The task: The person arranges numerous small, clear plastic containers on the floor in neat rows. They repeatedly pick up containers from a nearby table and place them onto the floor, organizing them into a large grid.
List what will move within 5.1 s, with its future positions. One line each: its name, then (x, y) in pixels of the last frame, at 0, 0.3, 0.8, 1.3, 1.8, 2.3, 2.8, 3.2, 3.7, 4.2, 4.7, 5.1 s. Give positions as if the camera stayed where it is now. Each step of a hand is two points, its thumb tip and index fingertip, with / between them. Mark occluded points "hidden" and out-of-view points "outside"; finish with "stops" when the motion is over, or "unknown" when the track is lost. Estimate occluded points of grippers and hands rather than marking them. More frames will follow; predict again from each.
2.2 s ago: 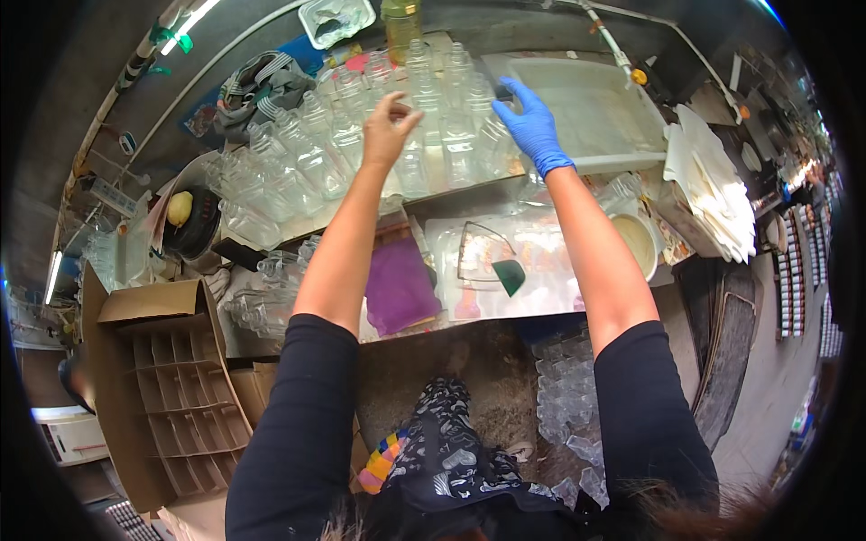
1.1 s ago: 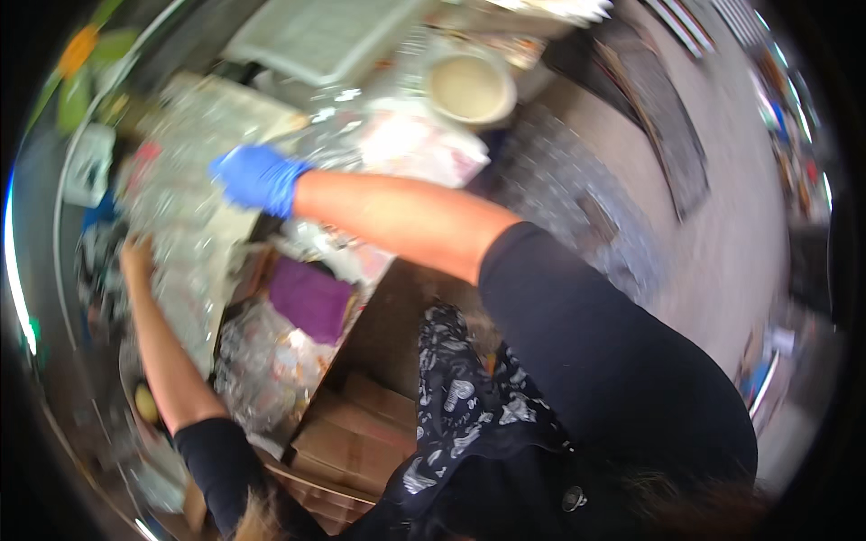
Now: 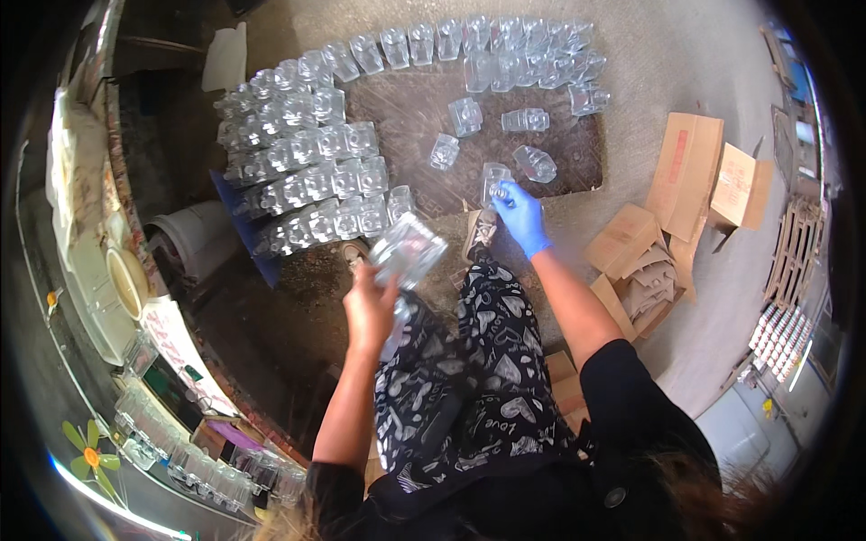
clear square bottle: (409, 250) (461, 189) (454, 191) (454, 191) (454, 191) (454, 191) (454, 191) (454, 191) (454, 191) (455, 190) (373, 116) (362, 88)
clear square bottle: (396, 322) (397, 264) (400, 168) (404, 92) (399, 96) (408, 79) (416, 73) (405, 72) hidden hidden hidden hidden
clear square bottle: (495, 187) (493, 166) (498, 170) (494, 176) stops
clear square bottle: (465, 116) (465, 116) (465, 116) (465, 116) (446, 91) (449, 71) (449, 71) (449, 71) hidden hidden hidden hidden
clear square bottle: (444, 151) (444, 151) (444, 151) (444, 151) (444, 151) (444, 151) (434, 151) (410, 121) (390, 81) (382, 80) stops
left hand: (394, 275)/(378, 271) (465, 205)/(453, 201) (458, 217)/(448, 200) (396, 80)/(391, 82) (404, 102)/(400, 88) (412, 86)/(409, 75) (423, 74)/(414, 62) (315, 116)/(310, 101) (320, 113)/(311, 94) (321, 105)/(316, 95) (318, 111)/(306, 92) (351, 227)/(332, 205)
right hand: (494, 196)/(501, 186) (500, 178)/(507, 167) (534, 164)/(525, 164) (478, 137)/(484, 119) (446, 88)/(454, 80) (454, 85)/(462, 63) (430, 164)/(433, 146) (416, 124)/(413, 116) (389, 75)/(392, 67) (466, 212)/(459, 190) (391, 126)/(382, 113) (351, 83)/(361, 73)

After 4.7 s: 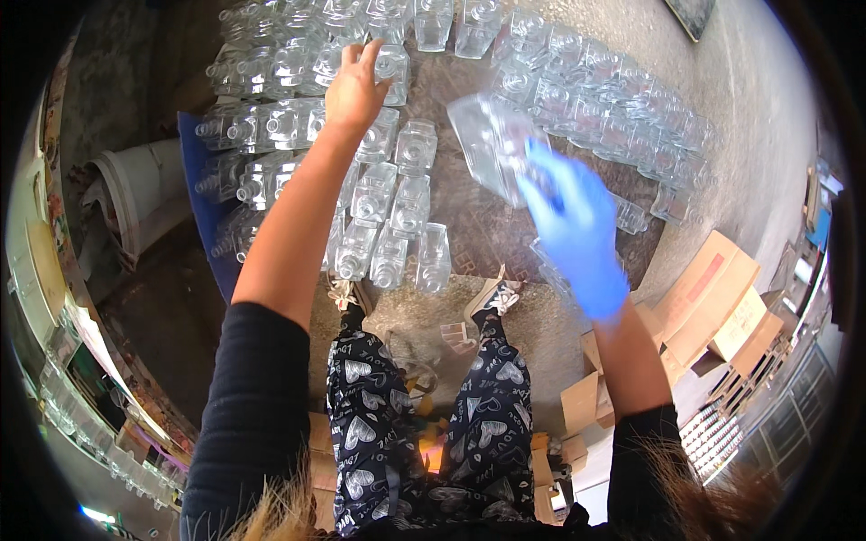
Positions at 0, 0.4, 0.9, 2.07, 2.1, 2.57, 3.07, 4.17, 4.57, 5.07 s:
clear square bottle: (494, 146) (465, 77) (466, 77) (397, 73) (403, 72) (400, 73) (437, 68) (437, 68) (437, 68) hidden
clear square bottle: (551, 264) (551, 264) (551, 264) (551, 264) (551, 264) (551, 264) (551, 264) (551, 264) (571, 270) (550, 253)
clear square bottle: (511, 78) (511, 78) (511, 78) (442, 62) (444, 61) (443, 70) (441, 72) (536, 95) (536, 95) hidden
clear square bottle: (629, 214) (629, 214) (629, 214) (629, 214) (629, 214) (629, 214) (629, 214) (610, 207) (643, 206) (655, 208)
clear square bottle: (390, 72) (392, 73) (392, 73) hidden hidden hidden (354, 67) hidden hidden hidden
left hand: (387, 80)/(383, 44) (374, 280)/(359, 240) (378, 409)/(364, 379) (383, 75)/(383, 47) (392, 69)/(392, 40) (388, 73)/(388, 52) (347, 65)/(351, 43) (559, 303)/(577, 279) (558, 296)/(571, 287) (540, 275)/(546, 261)
right hand: (523, 187)/(526, 161) (460, 64)/(480, 56) (590, 249)/(609, 229) (433, 50)/(450, 38) (431, 49)/(449, 39) (423, 54)/(441, 48) (421, 59)/(437, 54) (617, 215)/(633, 211) (650, 218)/(651, 211) (688, 209)/(704, 209)

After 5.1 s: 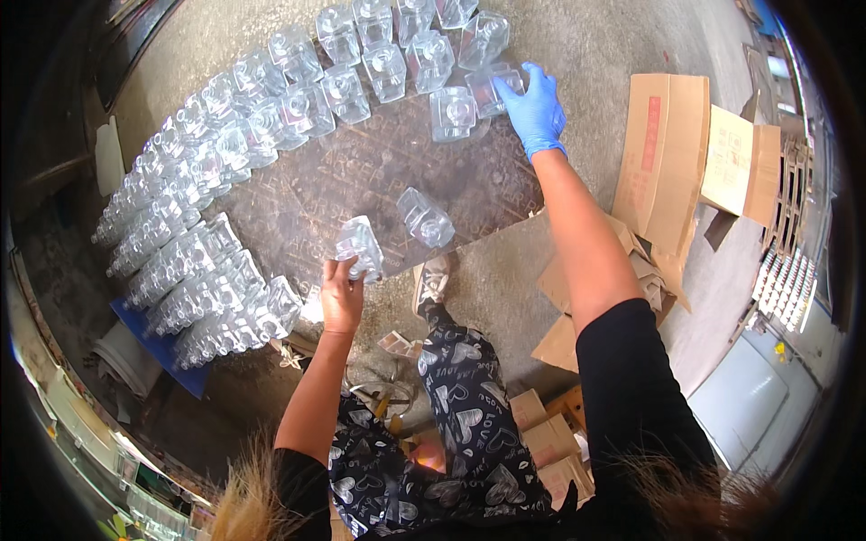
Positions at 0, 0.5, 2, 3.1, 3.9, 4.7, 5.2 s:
clear square bottle: (360, 248) (340, 230) (342, 198) (407, 118) (386, 104) stops
clear square bottle: (452, 114) (452, 114) (442, 112) (440, 114) (398, 110) stops
clear square bottle: (425, 218) (425, 218) (425, 218) (425, 218) (394, 191) hidden hidden
clear square bottle: (494, 89) (481, 73) stops
left hand: (361, 274)/(354, 259) (342, 258)/(332, 245) (347, 221)/(335, 206) (422, 124)/(413, 108) (348, 365)/(334, 345) (318, 431)/(307, 419) (284, 537)/(282, 536)
right hand: (493, 80)/(525, 60) (485, 33)/(489, 24) (449, 115)/(456, 102) (446, 106)/(456, 89) (396, 213)/(397, 197) (399, 216)/(412, 185) (212, 364)/(209, 348)

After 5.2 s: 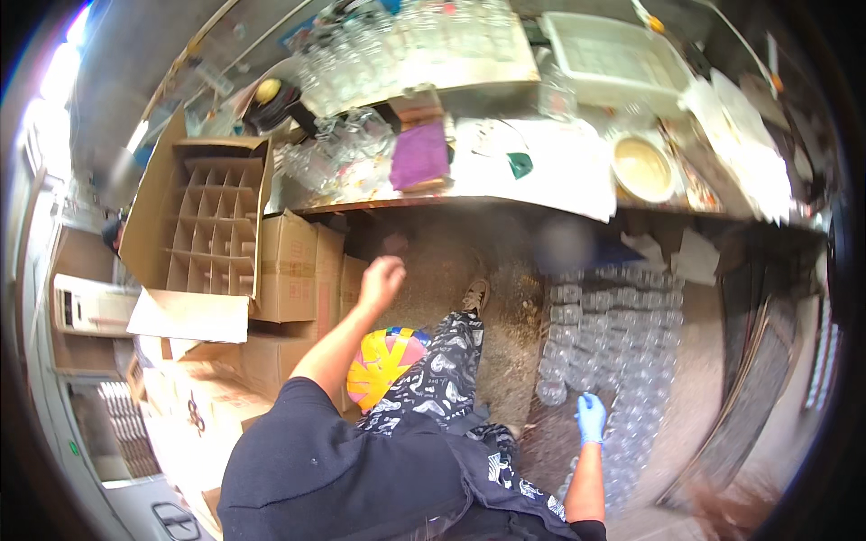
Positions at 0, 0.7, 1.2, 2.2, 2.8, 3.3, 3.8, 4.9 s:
clear square bottle: hidden (317, 158) (310, 166) (384, 209) (602, 436) (609, 440) (609, 443) (607, 387)
clear square bottle: hidden hidden (341, 237) (314, 262) (513, 388) (550, 401) (573, 395) (616, 306)
clear square bottle: hidden (324, 128) (337, 137) (466, 192) (586, 449) (582, 434) stops
clear square bottle: hidden (350, 125) (362, 138) (523, 231) (580, 494) (572, 479) (571, 461) (607, 424)
left hand: (400, 269)/(398, 261) (304, 147)/(302, 148) (301, 155)/(295, 160) (356, 192)/(355, 184) (590, 433)/(597, 424) (605, 443)/(610, 433) (605, 436)/(610, 427) (613, 407)/(622, 405)
right hand: (580, 399)/(584, 394) (344, 111)/(342, 96) (340, 116)/(344, 109) (449, 187)/(459, 175) (602, 465)/(610, 466) (597, 457)/(602, 457) (589, 456)/(590, 460) (605, 426)/(610, 426)

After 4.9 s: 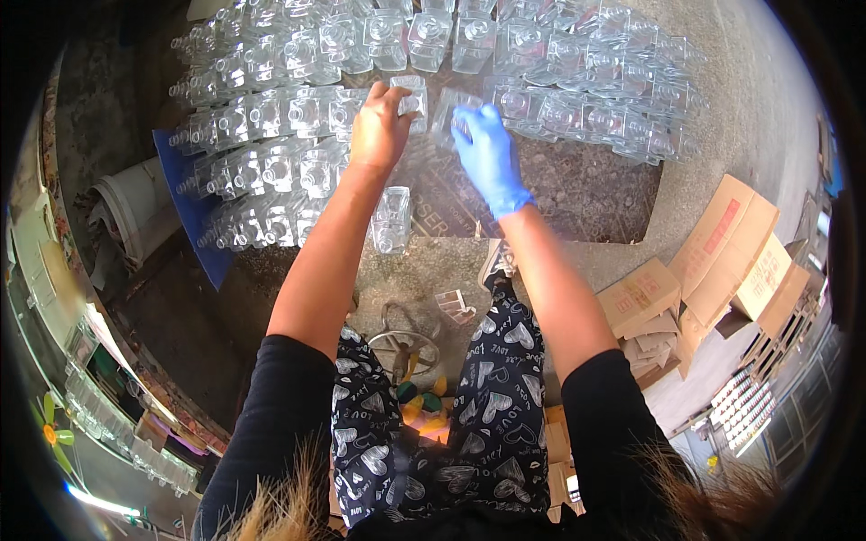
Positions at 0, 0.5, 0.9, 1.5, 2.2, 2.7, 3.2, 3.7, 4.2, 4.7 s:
clear square bottle: (406, 103) (316, 105) (316, 105) (316, 105) (316, 105) (316, 105) (316, 105) (316, 105) (316, 105) hidden
clear square bottle: (511, 105) (440, 99) (369, 113) (357, 112) (347, 101) (354, 100) (354, 100) (354, 100) (354, 100) hidden
clear square bottle: (457, 119) (462, 101) (449, 98) (430, 96) hidden hidden (371, 106) (425, 96) (425, 98) hidden
left hand: (412, 115)/(406, 95) (421, 118)/(413, 87) (304, 165)/(293, 145) (360, 397)/(349, 383) (360, 395)/(352, 385) (355, 398)/(347, 387) (352, 396)/(344, 386) (349, 393)/(342, 384) (351, 391)/(343, 381) (350, 386)/(340, 375)
right hand: (457, 130)/(458, 116) (455, 101)/(458, 78) (358, 127)/(354, 100) (463, 105)/(478, 81) (316, 118)/(312, 94) (326, 117)/(323, 83) (349, 115)/(354, 94) (419, 116)/(432, 94) (504, 104)/(516, 91) (449, 237)/(452, 206)

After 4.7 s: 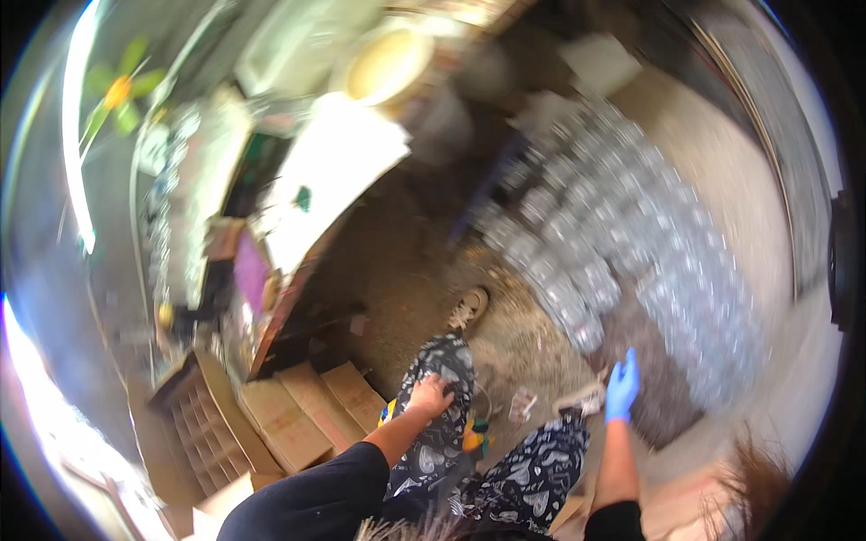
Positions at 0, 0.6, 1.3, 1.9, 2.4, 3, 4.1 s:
clear square bottle: hidden (166, 204) (166, 230) hidden hidden (593, 404) (667, 349)
clear square bottle: hidden hidden hidden hidden hidden (514, 463) (633, 357)
clear square bottle: hidden (187, 152) (205, 156) (206, 237) (428, 422) (644, 490) (678, 400)
clear square bottle: hidden (209, 165) (209, 165) (246, 214) (351, 326) (666, 432) (683, 378)
left hand: (452, 399)/(446, 385) (181, 240)/(176, 234) (147, 208)/(153, 209) (188, 252)/(193, 255) (179, 271)/(175, 262) (560, 397)/(561, 380) (633, 352)/(637, 341)
right hand: (618, 364)/(631, 350) (206, 148)/(193, 130) (177, 158)/(188, 144) (171, 204)/(177, 198) (313, 360)/(323, 351) (661, 436)/(668, 429) (684, 404)/(691, 400)

